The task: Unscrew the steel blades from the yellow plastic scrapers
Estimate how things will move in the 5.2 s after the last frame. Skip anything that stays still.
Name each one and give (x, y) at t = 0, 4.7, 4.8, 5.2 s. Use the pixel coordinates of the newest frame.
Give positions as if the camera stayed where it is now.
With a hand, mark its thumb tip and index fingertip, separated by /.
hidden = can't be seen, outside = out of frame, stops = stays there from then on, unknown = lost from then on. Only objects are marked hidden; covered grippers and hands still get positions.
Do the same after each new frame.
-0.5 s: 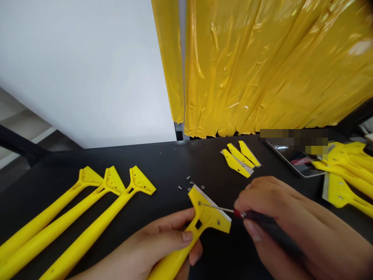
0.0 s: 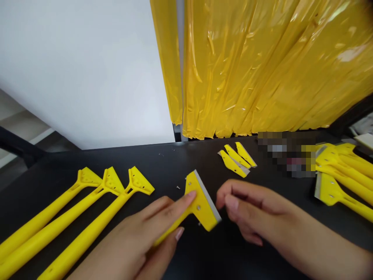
red and black screwdriver: hidden (244, 215) (234, 219) (239, 210)
yellow plastic scraper: (163, 233) (111, 211) stops
yellow plastic scraper: (353, 204) hidden (172, 239) (170, 240)
yellow clamp plate with steel blade: (203, 200) (235, 160) stops
yellow clamp plate with steel blade: (322, 187) hidden (186, 192) (185, 191)
right hand: (220, 197)/(226, 213) (239, 208)/(240, 214) (240, 211)/(231, 219) (245, 207)/(228, 200)

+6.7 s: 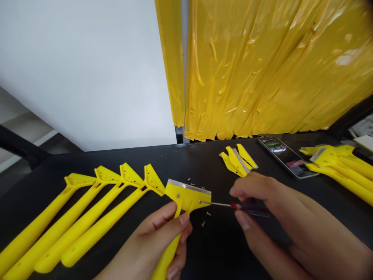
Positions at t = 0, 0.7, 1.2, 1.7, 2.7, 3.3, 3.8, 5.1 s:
red and black screwdriver: (240, 207) (241, 210) (241, 211) (236, 210) (237, 209) (235, 212) (225, 211) (232, 211)
right hand: (247, 208)/(231, 201) (246, 212)/(228, 206) (251, 214)/(230, 211) (225, 220)/(224, 222) (257, 220)/(242, 227) (248, 215)/(258, 247) (250, 218)/(238, 235) (246, 215)/(234, 226)

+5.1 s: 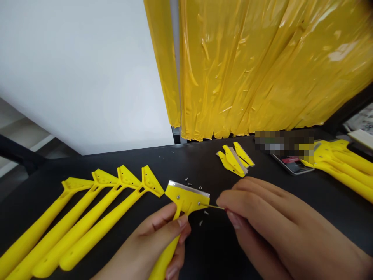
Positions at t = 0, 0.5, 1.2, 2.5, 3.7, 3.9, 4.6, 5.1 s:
red and black screwdriver: (226, 209) (231, 212) (230, 210) (224, 220) (232, 210) (231, 211) (234, 211) (230, 206)
yellow plastic scraper: (173, 241) (172, 241) (172, 242) (177, 248) (185, 240) (184, 240) (183, 236) (184, 236)
yellow clamp plate with steel blade: (188, 193) (188, 192) (188, 193) (196, 199) (208, 202) (207, 201) stops
left hand: (188, 213)/(183, 233) (188, 213)/(184, 234) (187, 213)/(185, 237) (189, 220)/(197, 240) (202, 235)/(204, 206) (202, 235)/(204, 212) (199, 229)/(200, 210) (201, 231)/(204, 221)
right hand: (239, 213)/(229, 224) (244, 216)/(226, 223) (238, 213)/(221, 213) (230, 218)/(216, 222) (245, 210)/(222, 206) (245, 210)/(221, 202) (243, 212)/(228, 207) (238, 208)/(219, 206)

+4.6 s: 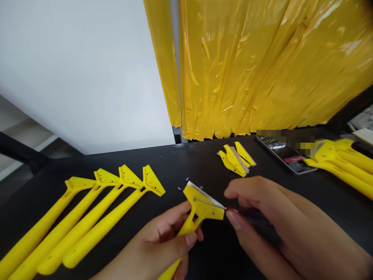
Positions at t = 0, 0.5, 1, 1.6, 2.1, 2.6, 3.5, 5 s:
left hand: (200, 229)/(201, 210) (202, 231)/(205, 221) (202, 232)/(206, 229) (201, 227)/(204, 234) (199, 226)/(203, 236) (200, 225)/(203, 229) (200, 228)/(204, 234) (201, 227)/(203, 223)
right hand: (244, 211)/(229, 207) (239, 208)/(220, 205) (245, 214)/(229, 217) (247, 211)/(230, 210) (244, 208)/(229, 212) (243, 210)/(228, 215) (240, 211)/(227, 204) (240, 208)/(227, 195)

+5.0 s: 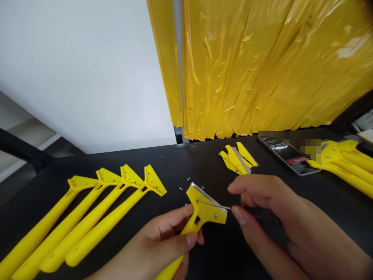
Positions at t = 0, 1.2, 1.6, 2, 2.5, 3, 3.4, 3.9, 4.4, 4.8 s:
red and black screwdriver: (238, 210) (224, 201) (245, 170) (256, 171) hidden hidden hidden hidden hidden (235, 197)
yellow plastic scraper: (185, 235) (173, 218) (168, 209) (169, 210) (173, 212) stops
yellow clamp plate with steel blade: (208, 201) (198, 195) (217, 161) (233, 168) (228, 173) stops
left hand: (203, 227)/(205, 223) (176, 225)/(185, 196) (172, 220)/(191, 193) (166, 222)/(195, 204) (165, 226)/(202, 211) (171, 226)/(204, 212) (172, 225)/(204, 211) (173, 223)/(205, 211) (171, 227)/(204, 213) (169, 229)/(202, 207)
right hand: (242, 209)/(229, 196) (205, 208)/(217, 218) (225, 178)/(231, 186) (245, 176)/(251, 182) (222, 206)/(195, 186) (231, 206)/(197, 187) (229, 210)/(196, 187) (229, 209)/(196, 188) (228, 210)/(196, 189) (224, 197)/(207, 179)

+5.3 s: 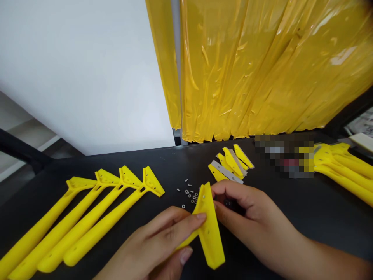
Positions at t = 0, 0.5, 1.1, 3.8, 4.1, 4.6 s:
red and black screwdriver: (233, 205) (226, 206) (221, 202) (327, 208) (222, 265) (257, 195)
yellow plastic scraper: (173, 224) (175, 236) (145, 206) (122, 208) stops
yellow plastic scraper: (347, 175) (347, 175) (347, 175) (307, 221) (209, 269) (170, 254)
right hand: (209, 206)/(201, 208) (213, 206)/(210, 209) (210, 204)/(208, 202) (277, 203)/(277, 210) (195, 266)/outside (238, 201)/(224, 185)

